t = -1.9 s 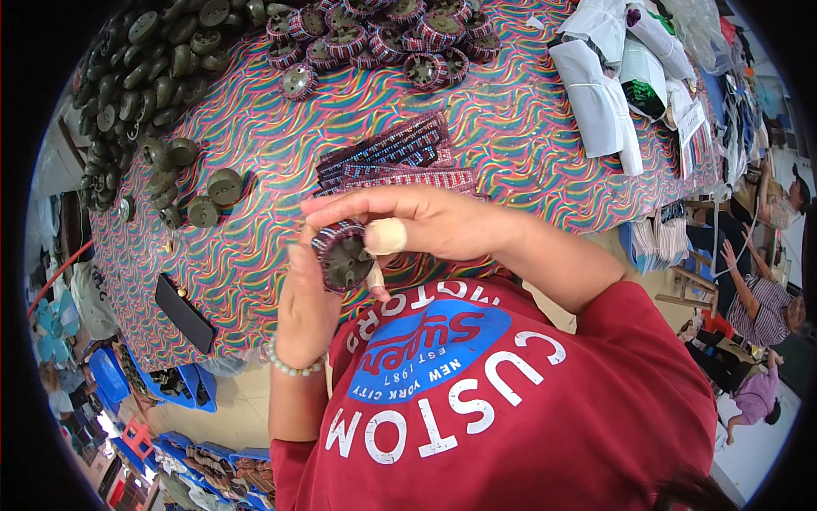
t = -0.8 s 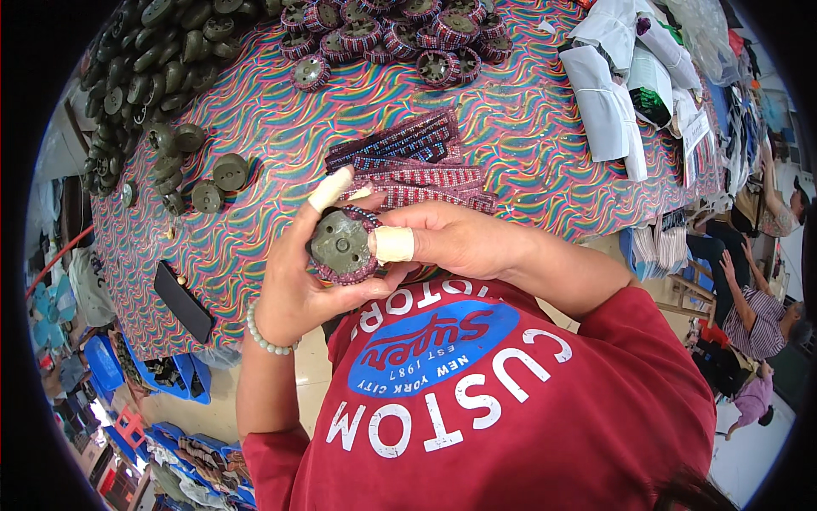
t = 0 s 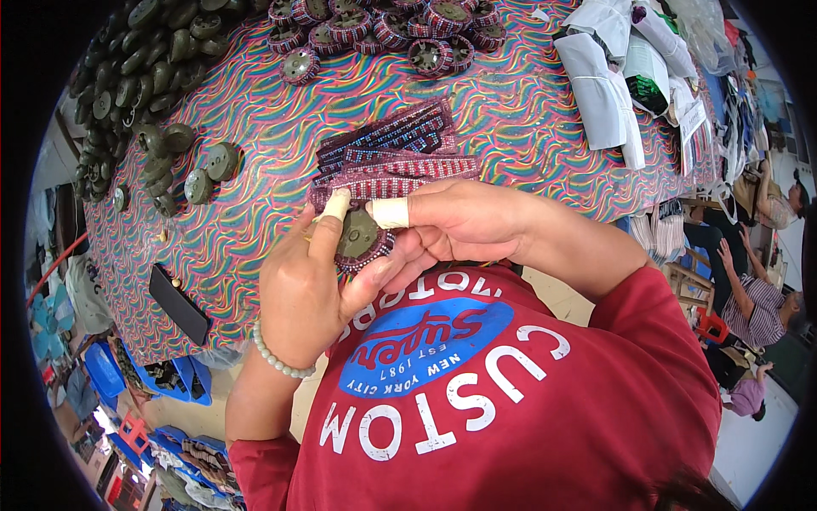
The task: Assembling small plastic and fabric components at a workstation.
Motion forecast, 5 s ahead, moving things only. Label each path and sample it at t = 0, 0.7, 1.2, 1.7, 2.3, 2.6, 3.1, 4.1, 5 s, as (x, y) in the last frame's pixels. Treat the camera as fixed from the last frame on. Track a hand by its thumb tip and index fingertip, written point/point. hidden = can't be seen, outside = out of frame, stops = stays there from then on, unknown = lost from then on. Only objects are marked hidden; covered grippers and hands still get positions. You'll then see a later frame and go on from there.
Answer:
olive plastic wheel with beaded trim: (361, 238) (367, 267) (451, 14) (504, 46) stops
olive plastic wheel: (222, 161) (222, 161) (222, 161) (222, 161) (222, 161) (222, 161) (192, 162) (334, 218) (336, 223)
maroon beaded fabric strip: hidden hidden hidden (427, 170) (356, 165) (372, 196) (496, 153) (436, 194) (429, 205)
left hand: (379, 272)/(338, 188) (387, 272)/(374, 204) (344, 205)/(326, 166) (410, 204)/(410, 189) (303, 200)/(299, 180) (357, 206)/(360, 180) (196, 164)/(189, 146) (337, 257)/(304, 190) (347, 266)/(304, 200)
right hand: (383, 206)/(361, 248) (389, 237)/(364, 267) outside (513, 119)/(502, 96) (385, 153)/(369, 156) (381, 183)/(323, 177) (453, 170)/(424, 130) (381, 232)/(374, 220) (372, 237)/(368, 218)

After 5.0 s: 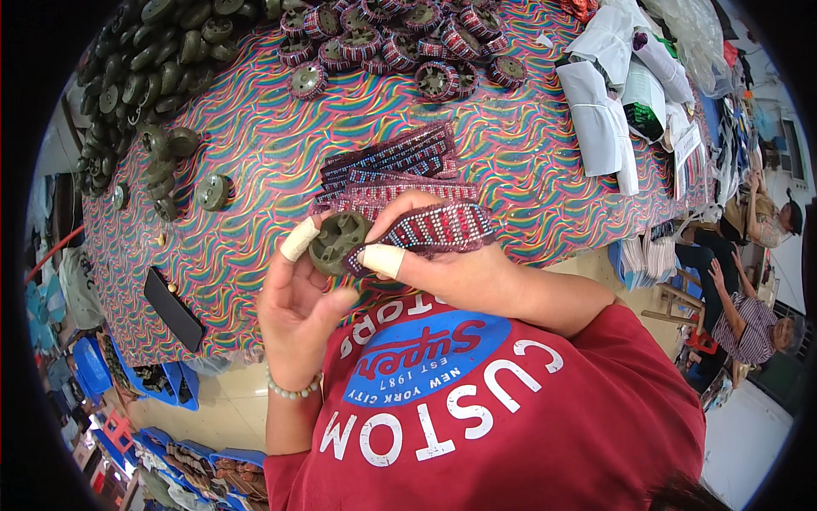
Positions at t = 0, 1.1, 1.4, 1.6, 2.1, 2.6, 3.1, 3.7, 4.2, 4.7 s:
olive plastic wheel: (341, 243) (349, 261) (345, 240) (341, 240) (343, 243) (354, 250) (366, 257) (366, 258) (380, 272) (359, 240)
maroon beaded fabric strip: (431, 229) (403, 196) (397, 208) (402, 235) (375, 226) (376, 248) (384, 250) (385, 253) (400, 270) (375, 222)
left hand: (349, 284)/(309, 218) (380, 300)/(324, 218) (384, 276)/(306, 195) (372, 266)/(318, 204) (369, 269)/(314, 198) (384, 281)/(343, 208) (397, 274)/(335, 187) (398, 286)/(337, 182) (407, 300)/(357, 190) (389, 255)/(334, 169)
right hand: (375, 258)/(372, 240) (380, 231)/(356, 210) (378, 240)/(366, 218) (385, 248)/(377, 227) (375, 229)/(357, 216) (381, 216)/(365, 205) (386, 221)/(373, 218) (400, 260)/(388, 240) (404, 239)/(387, 235) (396, 224)/(364, 191)

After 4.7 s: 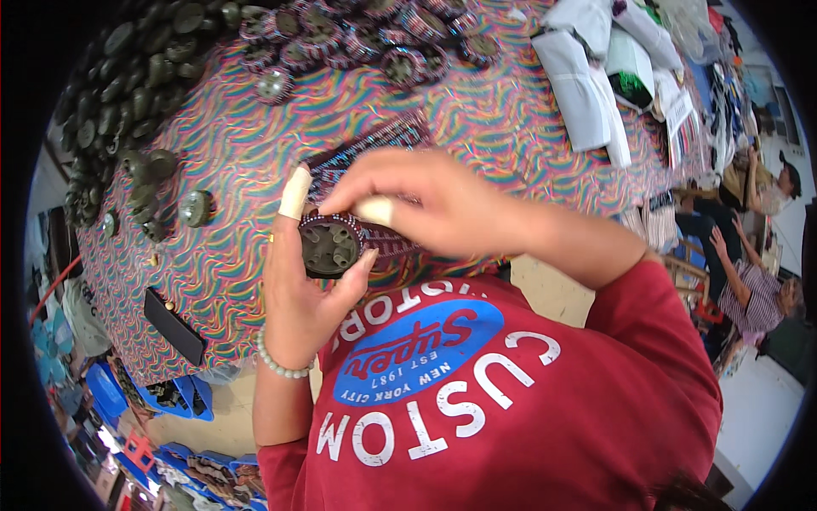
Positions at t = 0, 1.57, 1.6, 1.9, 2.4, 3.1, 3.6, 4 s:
olive plastic wheel: (331, 245) (330, 237) (329, 238) (317, 240) (315, 230) (317, 241) (333, 256) (337, 245)
maroon beaded fabric strip: (346, 224) (306, 230) (305, 234) (292, 238) (291, 227) (344, 231) (352, 281) (330, 275)
left hand: (367, 255)/(299, 175) (275, 242)/(317, 196) (280, 250)/(318, 197) (248, 233)/(317, 189) (249, 224)/(309, 189) (386, 270)/(282, 192) (388, 293)/(324, 183) (392, 289)/(323, 157)
right hand: (368, 224)/(331, 194) (332, 186)/(296, 201) (334, 174)/(296, 196) (331, 187)/(288, 192) (312, 244)/(275, 185) (375, 220)/(329, 185) (365, 257)/(354, 281) (367, 245)/(338, 268)

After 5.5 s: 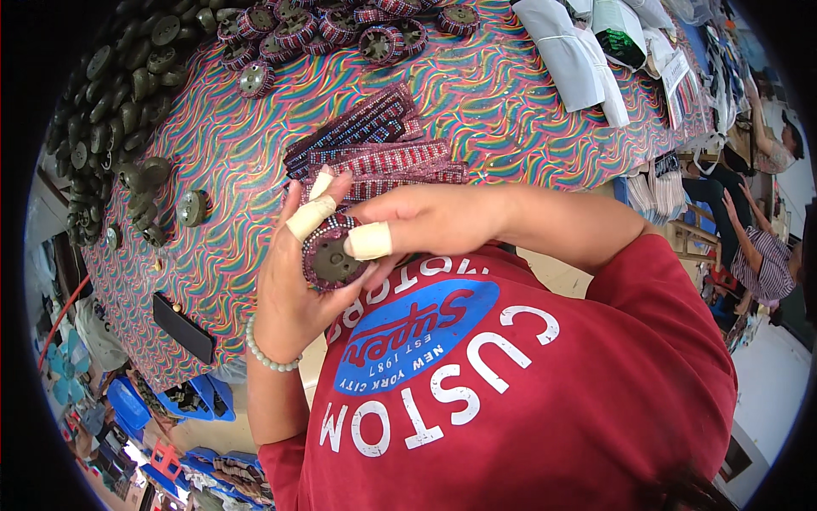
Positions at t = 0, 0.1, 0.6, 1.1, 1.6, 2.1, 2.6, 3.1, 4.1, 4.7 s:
olive plastic wheel: (334, 254) (340, 257) (348, 239) (334, 219) (317, 152) hidden hidden hidden hidden hidden
olive plastic wheel: (192, 207) (192, 207) (192, 207) (192, 207) (192, 207) (192, 207) (192, 207) (193, 206) hidden (303, 214)
maroon beaded fabric strip: (328, 229) (335, 234) (346, 230) (318, 201) (308, 135) hidden hidden hidden hidden hidden
maroon beaded fabric strip: hidden hidden hidden hidden hidden (389, 162) (363, 175) (366, 180) (355, 194) (411, 183)
left hand: (367, 261)/(330, 192) (370, 263)/(342, 197) (335, 251)/(338, 186) (300, 229)/(309, 178) (304, 215)/(282, 165) (388, 200)/(389, 183) (356, 181)/(354, 145) (212, 203)/(188, 194) (307, 233)/(298, 199) (309, 252)/(271, 190)
right hand: (352, 237)/(339, 269) (353, 244)/(346, 264) (364, 258)/(353, 212) (347, 203)/(334, 203) (342, 145)/(337, 140) (426, 120)/(413, 111) (385, 207)/(379, 190) (371, 193)/(304, 243) (281, 219)/(271, 195) (357, 229)/(341, 213)

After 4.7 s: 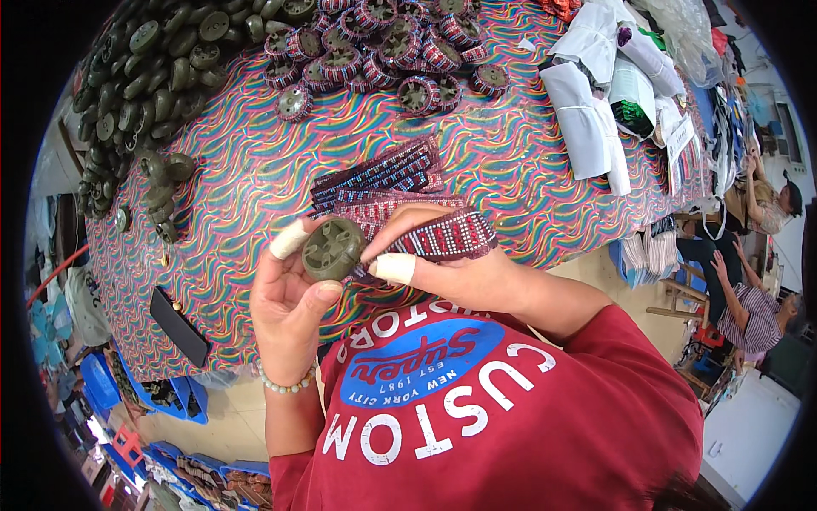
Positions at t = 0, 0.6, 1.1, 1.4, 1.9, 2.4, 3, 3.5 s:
olive plastic wheel: (333, 249) (329, 254) (329, 253) (329, 254) (336, 268) (339, 269) (337, 264) (336, 255)
maroon beaded fabric strip: (437, 239) (422, 242) (413, 242) (414, 244) (401, 203) (390, 219) (367, 234) (361, 267)
left hand: (334, 284)/(304, 219) (334, 286)/(306, 221) (338, 288)/(306, 221) (349, 296)/(312, 224) (348, 306)/(311, 227) (371, 304)/(311, 225) (378, 294)/(308, 217) (375, 279)/(309, 212)
right hand: (384, 272)/(371, 256) (372, 273)/(368, 255) (366, 271)/(362, 258) (360, 272)/(361, 256) (370, 245)/(355, 227) (377, 233)/(362, 215) (369, 236)/(349, 216) (376, 247)/(363, 226)

